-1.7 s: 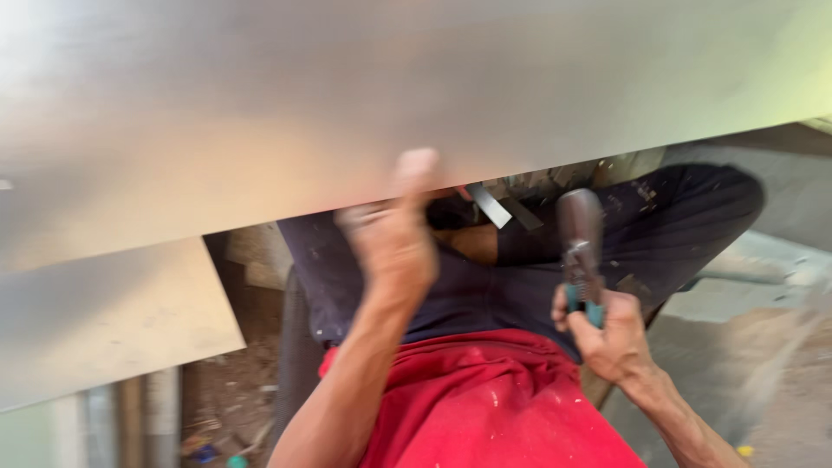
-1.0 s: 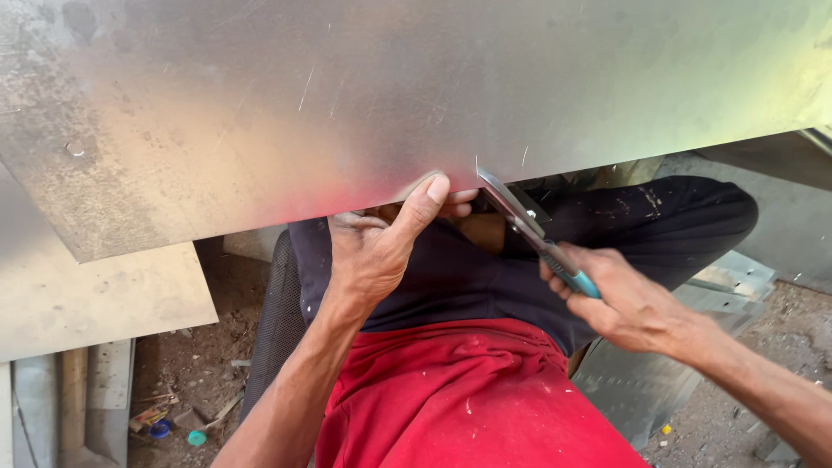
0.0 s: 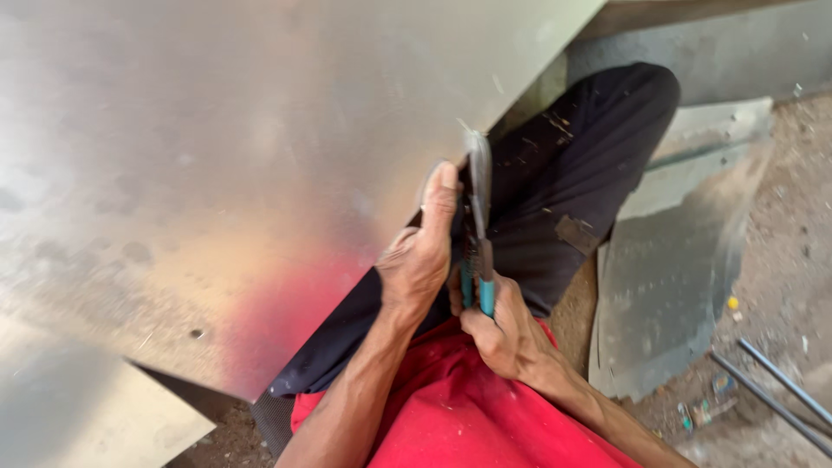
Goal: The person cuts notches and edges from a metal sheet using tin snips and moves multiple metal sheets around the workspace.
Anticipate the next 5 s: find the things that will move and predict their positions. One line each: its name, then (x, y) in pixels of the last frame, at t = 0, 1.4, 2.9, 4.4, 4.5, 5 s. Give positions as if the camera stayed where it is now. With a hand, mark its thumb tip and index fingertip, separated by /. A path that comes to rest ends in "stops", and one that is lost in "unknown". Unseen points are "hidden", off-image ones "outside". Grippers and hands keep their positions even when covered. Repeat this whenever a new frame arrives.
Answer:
teal-handled tin snips: (478, 227) (501, 272) (501, 272) (629, 251) (622, 245) (503, 309)
large metal sheet with notched corner: (247, 156) (255, 104) (335, 15) (533, 62) (531, 63) (361, 79)
small dark rectangular metal template: (576, 234) (558, 220) (539, 120) (517, 220) stops
left hand: (447, 182)/(444, 165) (204, 246)/(179, 267) (428, 170)/(424, 198) (611, 181)/(611, 187) (604, 178)/(604, 185) (351, 166)/(348, 161)
right hand: (471, 314)/(461, 300) (556, 228)/(570, 208) (558, 118)/(559, 103) (557, 338)/(536, 310) (553, 332)/(538, 318) (514, 343)/(501, 323)

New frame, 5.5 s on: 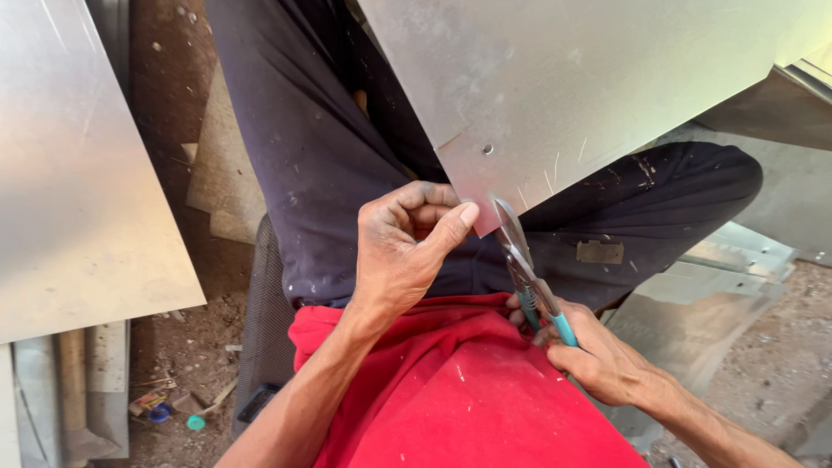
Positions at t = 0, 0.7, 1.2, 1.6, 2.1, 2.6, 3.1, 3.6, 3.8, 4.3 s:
teal-handled tin snips: (529, 276) (535, 277) (525, 250) (518, 246) (560, 269) (533, 193) (530, 184) (621, 297) (623, 286) (607, 276)
large metal sheet with notched corner: (572, 85) (545, 88) (531, 61) (540, 38) (545, 55) (543, 77) (534, 49) (673, 40) (726, 63) (731, 66)
small metal offcut strip: hidden hidden (488, 214) (453, 201) hidden hidden hidden hidden hidden hidden
left hand: (470, 210)/(468, 207) (471, 218)/(469, 223) (490, 233)/(484, 239) (458, 213)/(448, 202) (500, 200)/(474, 215) (424, 196)/(426, 166) (401, 157)/(399, 162) (718, 216)/(710, 206) (757, 229)/(752, 223) (750, 230)/(741, 225)
right hand: (558, 357)/(511, 300) (549, 336)/(538, 323) (555, 321)/(551, 315) (548, 313)/(545, 303) (575, 315)/(564, 309) (590, 274)/(544, 242) (587, 242)/(586, 235) (618, 360)/(598, 309) (620, 348)/(610, 290) (610, 322)/(602, 298)

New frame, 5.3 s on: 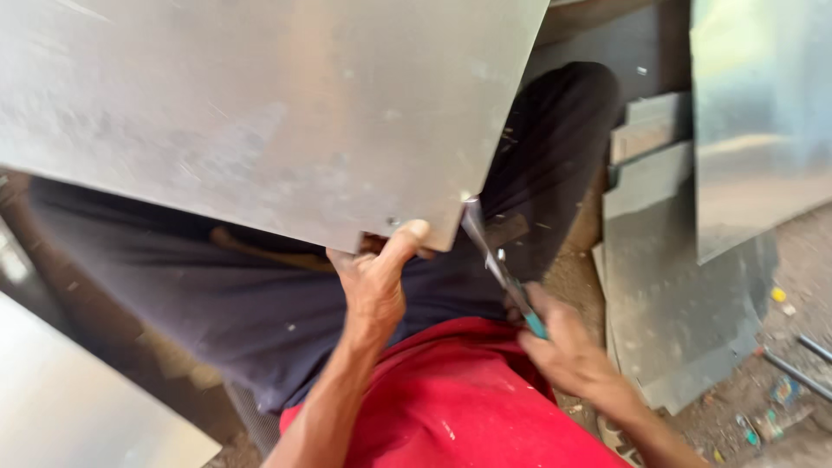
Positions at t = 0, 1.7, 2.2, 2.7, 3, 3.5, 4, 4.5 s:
teal-handled tin snips: (501, 266) (447, 302) stops
large metal sheet with notched corner: (286, 110) (377, 68) (595, 9) (532, 0) outside outside outside outside
large plain metal sheet: (764, 117) (764, 117) (764, 117) (764, 117) (764, 117) (764, 117) (764, 117) (780, 200)
left hand: (429, 219)/(415, 205) (515, 295)/(515, 293) outside (491, 131)/(478, 139) (417, 161)/(419, 157) (407, 77)/(388, 85) outside (645, 256)/(653, 230)
right hand: (523, 327)/(517, 307) (475, 343)/(477, 305) (480, 236)/(475, 248) (650, 298)/(655, 305) (721, 197)/(731, 181) outside outside (732, 285)/(713, 278)

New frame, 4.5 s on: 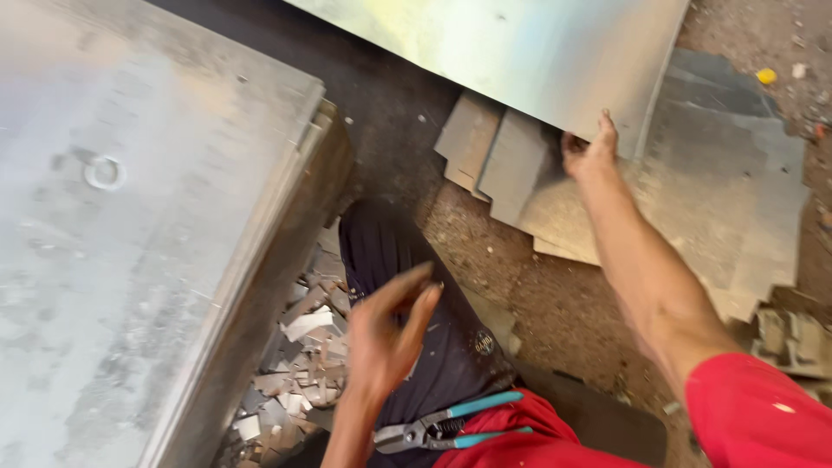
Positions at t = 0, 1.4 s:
large plain metal sheet: (533, 52) (206, 255)
left hand: (432, 296)/(421, 268) (234, 401)/(260, 411)
right hand: (603, 121)/(590, 128) (518, 201)/(523, 210)

